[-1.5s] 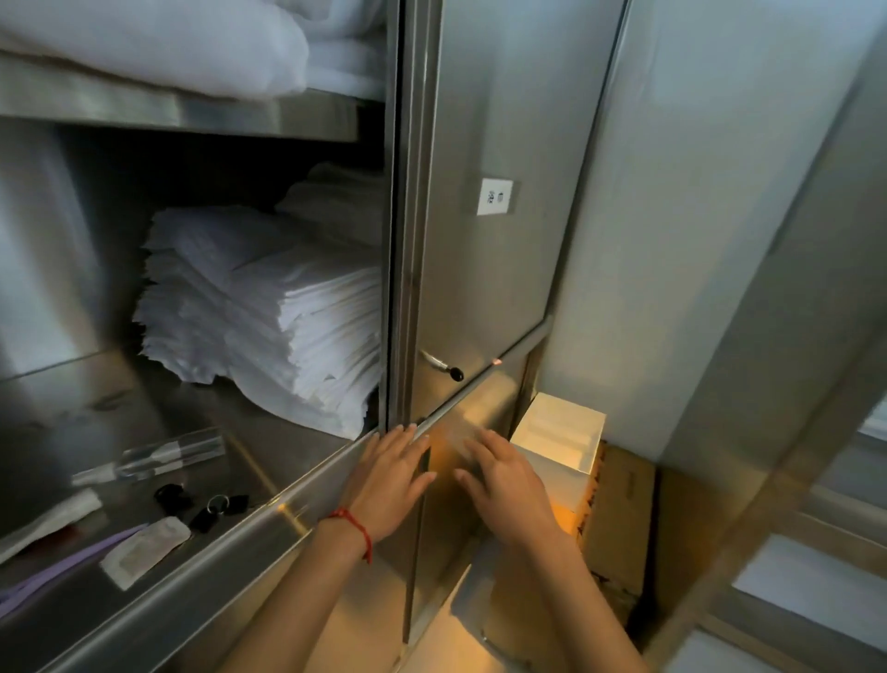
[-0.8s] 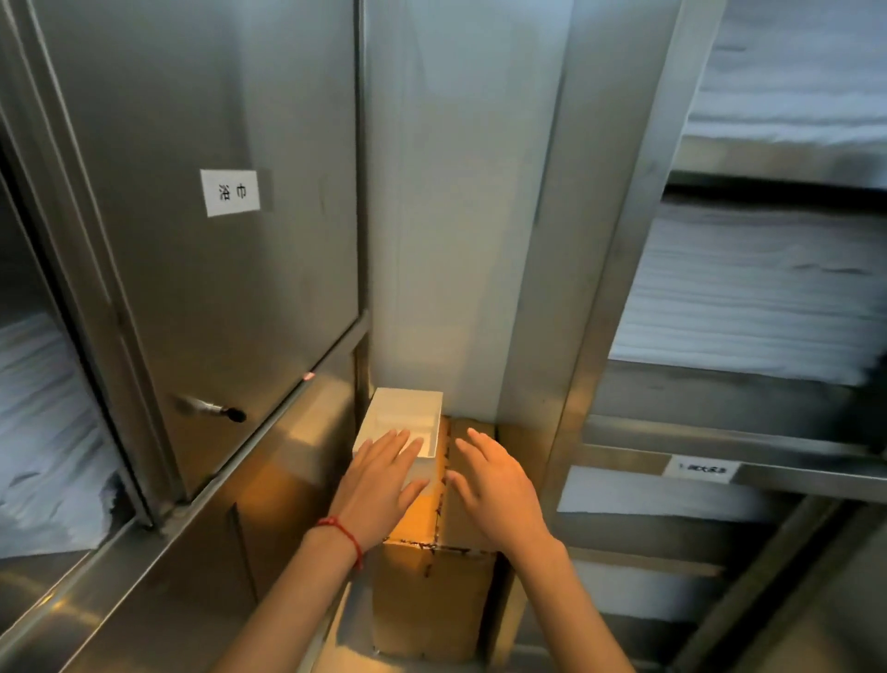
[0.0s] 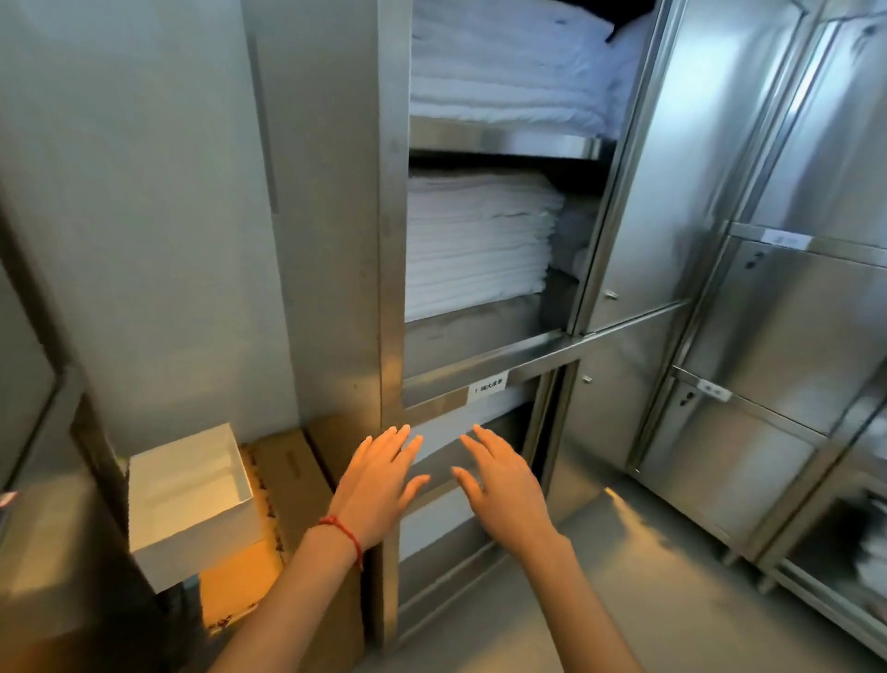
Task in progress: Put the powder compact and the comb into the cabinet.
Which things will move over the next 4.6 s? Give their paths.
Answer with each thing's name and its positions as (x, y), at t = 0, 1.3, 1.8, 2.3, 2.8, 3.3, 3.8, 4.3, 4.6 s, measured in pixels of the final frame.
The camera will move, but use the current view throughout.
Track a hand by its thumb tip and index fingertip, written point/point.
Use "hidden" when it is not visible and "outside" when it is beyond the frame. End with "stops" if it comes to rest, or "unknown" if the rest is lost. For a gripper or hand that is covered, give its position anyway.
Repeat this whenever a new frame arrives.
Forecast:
left hand: (428, 466)/(423, 421) outside outside outside outside outside outside outside outside
right hand: (452, 462)/(460, 425) outside outside outside outside outside outside outside outside

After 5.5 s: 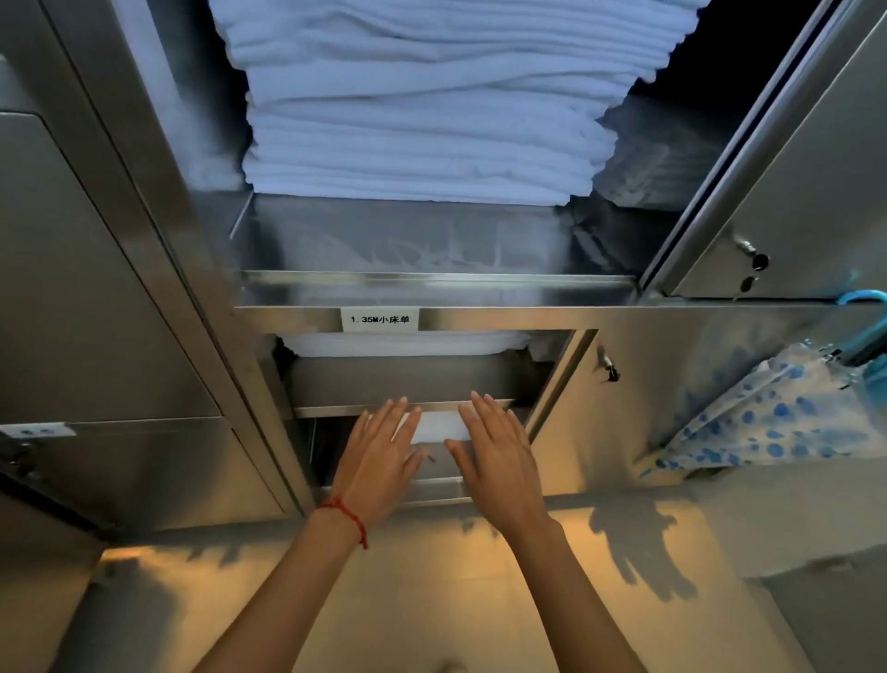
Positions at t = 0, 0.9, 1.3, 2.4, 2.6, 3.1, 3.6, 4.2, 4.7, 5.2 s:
left hand: (425, 438)/(419, 392) (438, 431)/(423, 430) (429, 437)/(415, 420) (418, 484)/(416, 460) (415, 486)/(414, 464) (414, 481)/(412, 460) (411, 472)/(407, 459) (408, 476)/(403, 463) (394, 493)/(394, 469) (392, 494)/(392, 471)
right hand: (447, 434)/(458, 397) (459, 440)/(463, 414) (446, 439)/(449, 428) (430, 470)/(434, 455) (433, 475)/(435, 454) (428, 472)/(432, 458) (425, 463)/(427, 453) (422, 463)/(422, 449) (421, 471)/(417, 456) (419, 471)/(413, 456)

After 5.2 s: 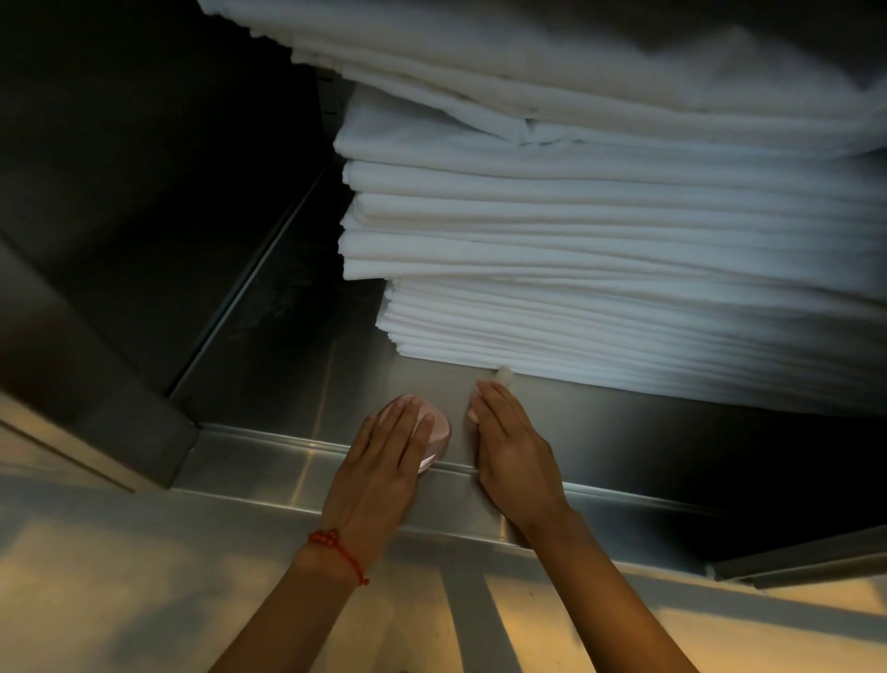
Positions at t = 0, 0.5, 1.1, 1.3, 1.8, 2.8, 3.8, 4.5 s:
pink powder compact: (417, 433) (416, 433) (413, 435) (417, 437) (442, 455) (466, 457) (535, 651) hidden
slim pink cosmetic tube: (488, 395) (480, 390) (486, 409) (491, 424) (519, 461) (539, 466) (701, 585) hidden
left hand: (402, 493)/(414, 428) (403, 497)/(411, 430) (394, 513)/(405, 439) (392, 517)/(407, 442) (412, 532)/(432, 418) (434, 511)/(467, 425) outside/(478, 559) unknown
right hand: (489, 447)/(481, 401) (482, 433)/(469, 392) (472, 431)/(472, 404) (488, 456)/(476, 421) (509, 486)/(507, 451) (530, 474)/(534, 442) (686, 593)/(684, 525) unknown

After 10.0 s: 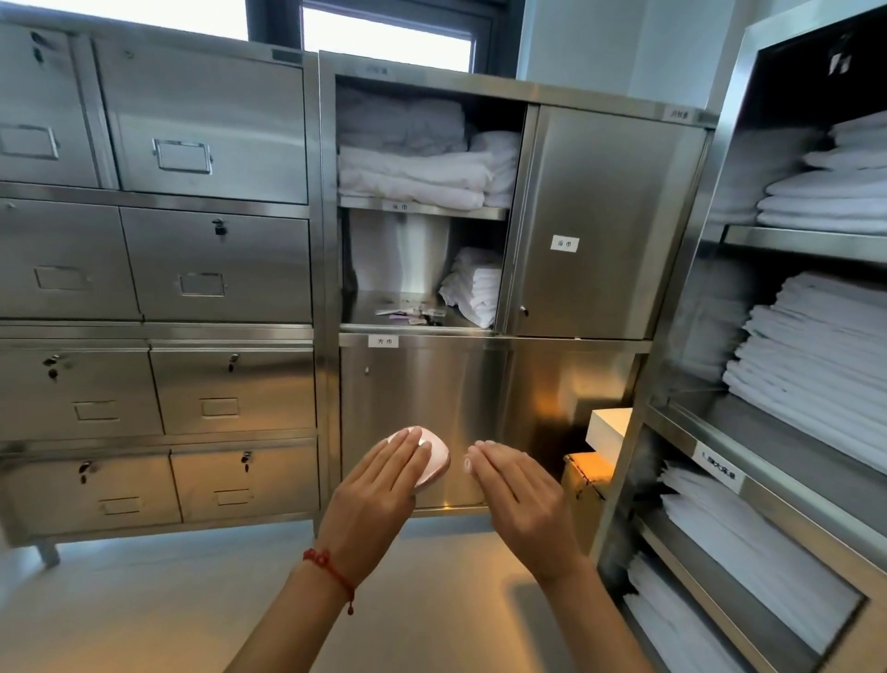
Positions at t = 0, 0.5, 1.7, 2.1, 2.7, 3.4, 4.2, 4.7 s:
pink powder compact: (420, 457) (405, 380) (416, 326) (428, 319) (414, 304) (380, 301) (368, 316) (367, 317)
slim pink cosmetic tube: (480, 462) (452, 383) (442, 327) (451, 318) (436, 302) (401, 296) (385, 314) (382, 318)
left hand: (411, 516)/(421, 456) (396, 418)/(407, 378) (410, 352)/(418, 324) (421, 340)/(429, 315) (411, 328)/(416, 301) (375, 321)/(381, 299) (368, 336)/(369, 316) (367, 332)/(368, 314)
right hand: (465, 481)/(467, 452) (440, 400)/(444, 373) (436, 334)/(437, 321) (447, 321)/(448, 312) (433, 302)/(433, 296) (399, 296)/(398, 291) (385, 320)/(381, 310) (381, 328)/(377, 316)

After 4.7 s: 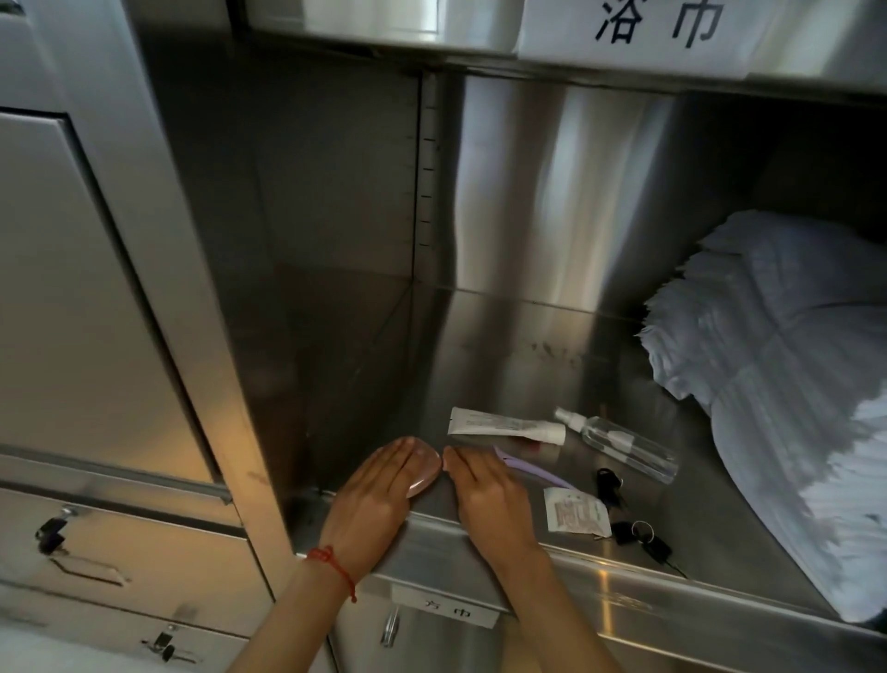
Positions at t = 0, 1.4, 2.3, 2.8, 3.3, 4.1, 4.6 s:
left hand: (404, 519)/(416, 460) (434, 494)/(420, 465) (432, 510)/(434, 463) (482, 547)/(486, 485) (564, 584)/(570, 519) (589, 576)/(588, 511) (591, 579)/(592, 521)
right hand: (455, 502)/(446, 462) (459, 503)/(449, 462) (477, 495)/(482, 463) (530, 534)/(539, 497) (624, 572)/(634, 533) (625, 566)/(629, 528) (623, 568)/(624, 533)

